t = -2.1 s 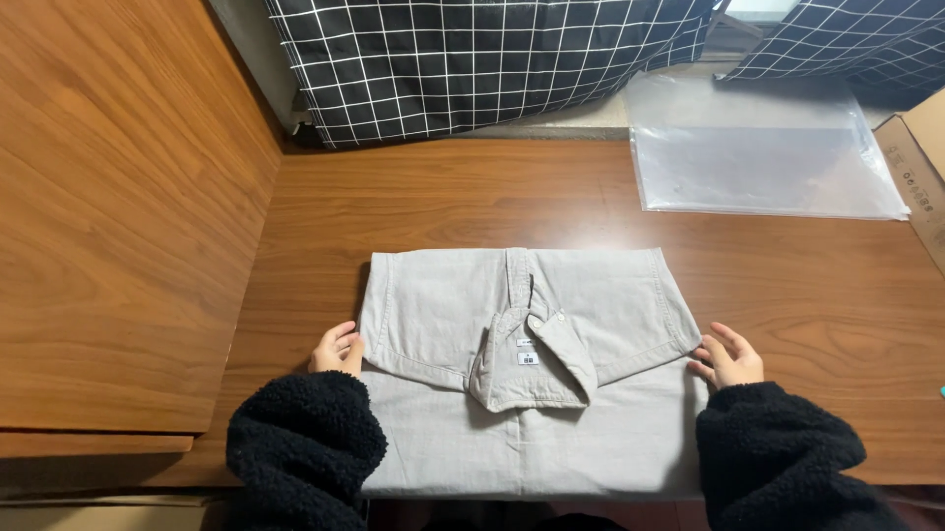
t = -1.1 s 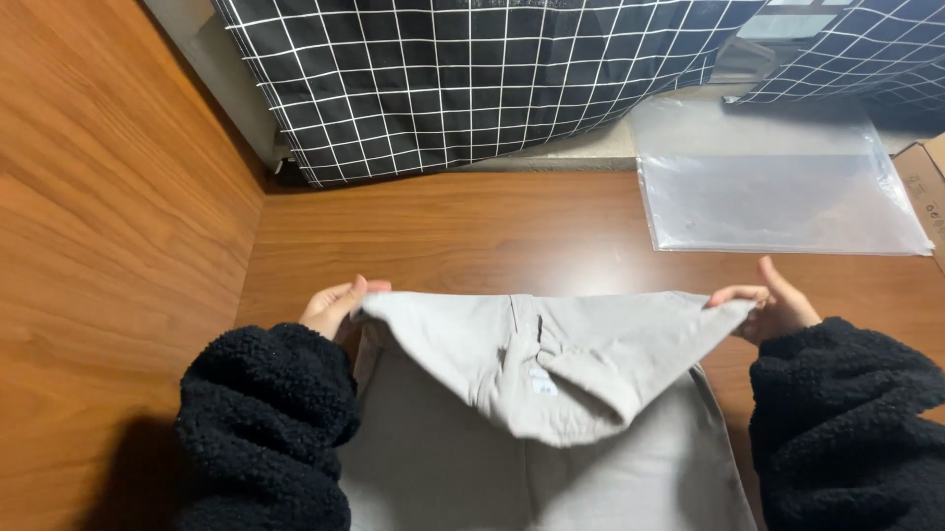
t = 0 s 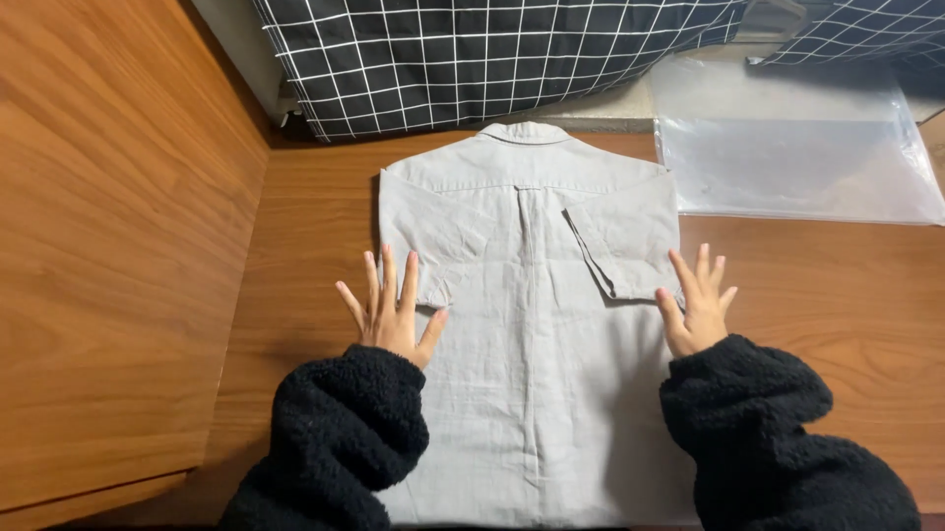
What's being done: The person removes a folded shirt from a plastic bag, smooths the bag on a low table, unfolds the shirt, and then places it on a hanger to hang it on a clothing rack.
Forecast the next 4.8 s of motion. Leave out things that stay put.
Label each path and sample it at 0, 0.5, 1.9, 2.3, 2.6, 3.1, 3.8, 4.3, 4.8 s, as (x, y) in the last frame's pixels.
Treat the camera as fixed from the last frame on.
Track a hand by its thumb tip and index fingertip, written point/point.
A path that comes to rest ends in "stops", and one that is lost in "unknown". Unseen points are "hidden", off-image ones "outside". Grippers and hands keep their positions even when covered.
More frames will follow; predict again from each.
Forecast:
light grey short-sleeved shirt: (529, 324) (536, 334) (534, 332) (534, 332) (534, 332) (532, 332) (540, 350) (557, 372) (553, 367)
left hand: (442, 311)/(414, 254) (549, 497)/(549, 438) (534, 449)/(530, 400) (477, 398)/(467, 355) (414, 379)/(391, 341) (506, 375)/(506, 335) (457, 402)/(438, 359) (474, 464)/(446, 418) (462, 413)/(446, 384)
right hand: (659, 291)/(670, 253) (564, 482)/(562, 428) (542, 433)/(540, 387) (586, 392)/(587, 351) (662, 373)/(675, 337) (575, 370)/(574, 330) (667, 389)/(681, 349) (697, 445)/(710, 405) (655, 388)/(652, 342)

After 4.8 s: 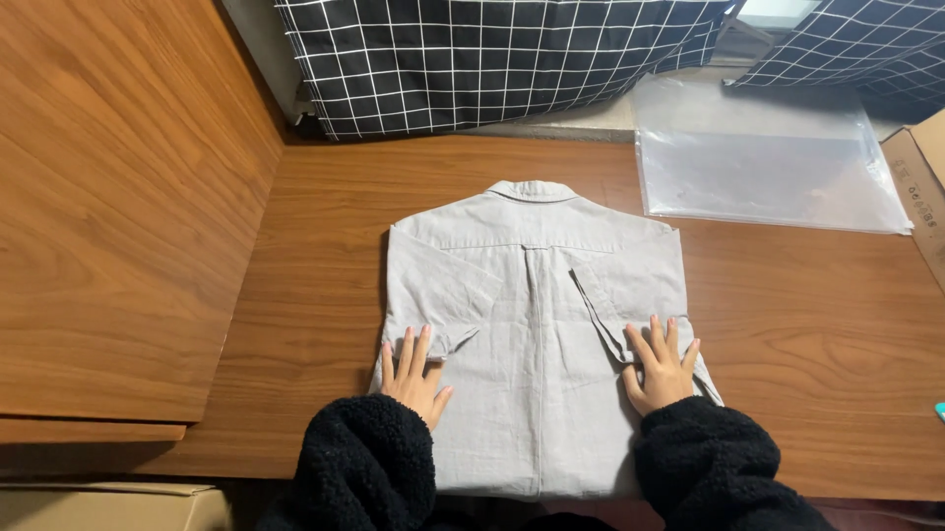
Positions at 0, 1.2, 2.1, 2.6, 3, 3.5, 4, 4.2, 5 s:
left hand: (450, 388)/(436, 362) (392, 309)/(390, 275) (308, 313)/(292, 282) (397, 287)/(386, 251) (395, 282)/(383, 249) (392, 276)/(380, 247) (333, 284)/(311, 254) (346, 296)/(315, 260) (509, 381)/(505, 342)
right hand: (632, 370)/(629, 326) (643, 367)/(640, 320) (642, 360)/(639, 318) (777, 352)/(757, 376) (705, 306)/(708, 270) (675, 281)/(704, 260) (706, 276)/(754, 273) (732, 277)/(773, 263) (573, 381)/(574, 342)

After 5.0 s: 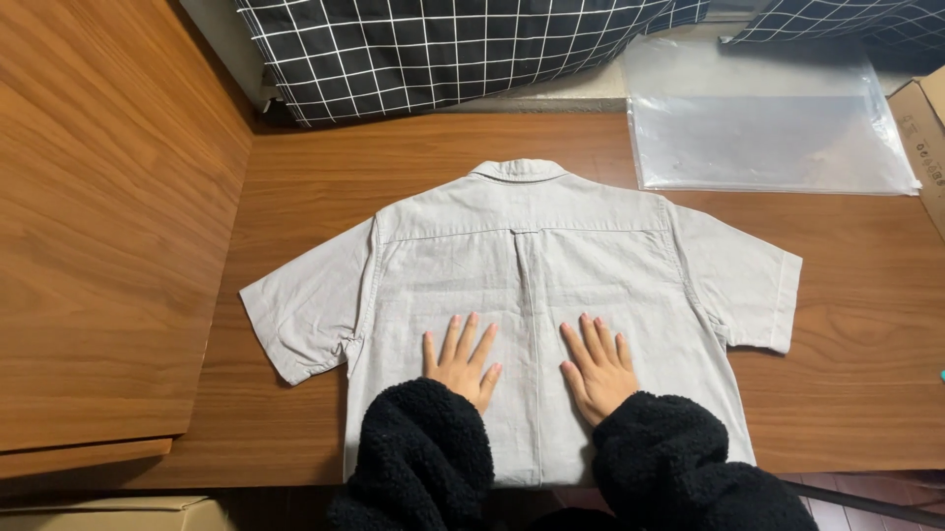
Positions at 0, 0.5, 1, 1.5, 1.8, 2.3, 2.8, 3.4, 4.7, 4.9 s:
light grey short-sleeved shirt: (529, 332) (529, 332) (529, 332) (529, 332) (529, 332) (529, 332) (529, 332) (522, 332) outside outside
left hand: (497, 368)/(492, 328) (423, 337)/(400, 304) (523, 329)/(517, 289) (462, 283)/(453, 252) (435, 274)/(418, 243) (493, 293)/(468, 254) (478, 241)/(464, 211) (471, 228)/(454, 224) outside outside
right hand: (563, 364)/(563, 324) (654, 321)/(669, 295) (528, 318)/(524, 281) (585, 277)/(590, 245) (603, 266)/(618, 237) (565, 278)/(572, 241) (552, 235)/(565, 204) (582, 219)/(592, 218) outside outside

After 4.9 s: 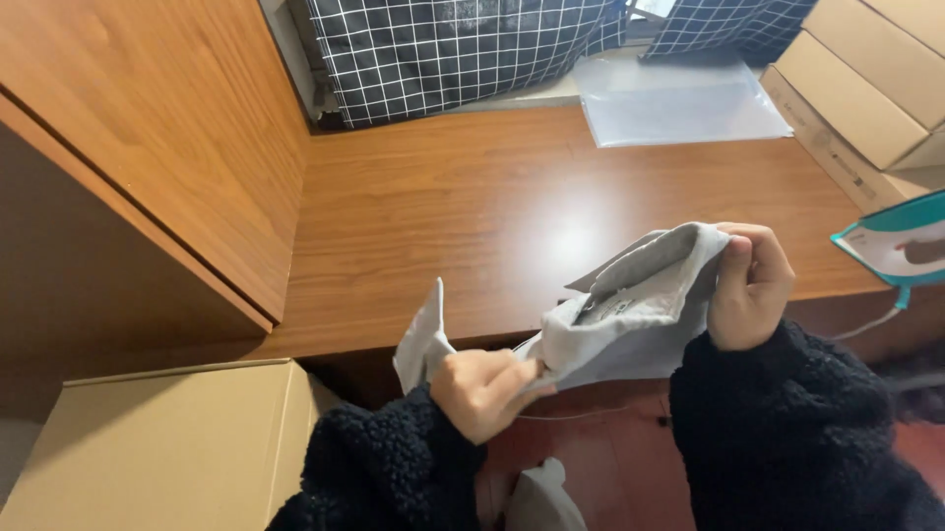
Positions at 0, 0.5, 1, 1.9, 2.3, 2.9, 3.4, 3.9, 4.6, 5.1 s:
light grey short-sleeved shirt: (613, 324) (721, 518) outside outside outside outside outside outside outside outside
left hand: (549, 380)/(538, 363) (712, 475)/(720, 380) outside outside outside outside outside outside outside outside
right hand: (735, 241)/(716, 240) (831, 377)/(767, 375) outside outside outside outside outside outside outside unknown

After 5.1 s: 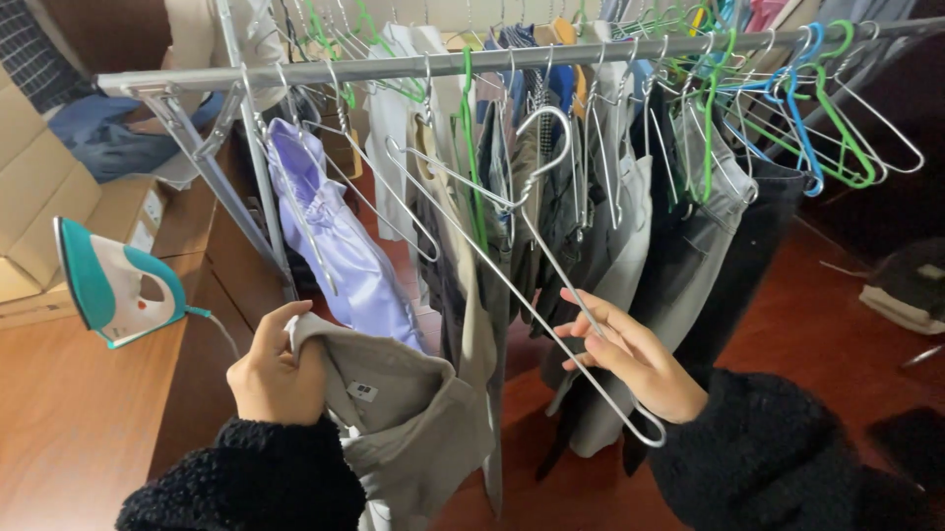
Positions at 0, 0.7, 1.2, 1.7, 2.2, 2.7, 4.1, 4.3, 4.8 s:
light grey short-sleeved shirt: (402, 428) (373, 432) (306, 458) (304, 435) (338, 413) (315, 429) (376, 429) (390, 445) (430, 422)
silver wire hanger: (517, 258) (483, 301) (433, 356) (412, 365) (352, 371) (337, 383) (290, 361) (305, 374) (335, 360)
left hand: (309, 339)/(308, 308) (249, 352)/(238, 317) (167, 345)/(151, 356) (201, 356)/(186, 349) (312, 357)/(290, 326) (216, 376)/(193, 356) (161, 389)/(150, 386) (179, 393)/(170, 378) (221, 364)/(202, 361)
right hand: (590, 338)/(572, 336) (633, 375)/(578, 369) (587, 383)/(542, 395) (550, 391)/(511, 400) (469, 424)/(433, 416) (508, 427)/(456, 416) (579, 389)/(570, 366) (645, 449)/(624, 405) (677, 351)/(695, 356)

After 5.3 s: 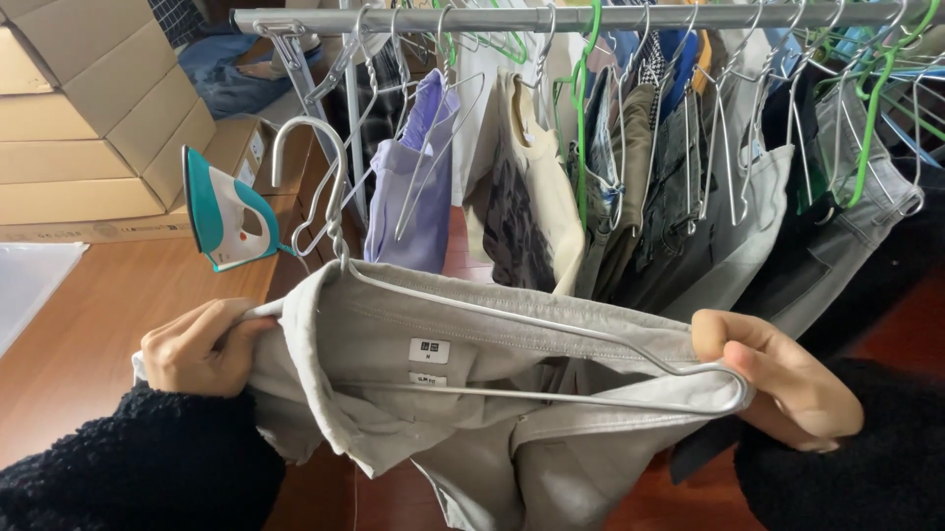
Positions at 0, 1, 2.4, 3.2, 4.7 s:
light grey short-sleeved shirt: (458, 406) (437, 388) (429, 393) (431, 411) (402, 428)
silver wire hanger: (376, 324) (389, 314) (505, 329) (476, 334) (394, 370)
left hand: (273, 314)/(252, 317) (298, 304)/(281, 313) (383, 329)/(391, 320) (373, 339)/(371, 331) (285, 365)/(287, 358)
right hand: (726, 350)/(727, 377) (652, 361)/(672, 364) (609, 381)/(595, 319) (582, 362)/(579, 366) (577, 237)/(573, 224)

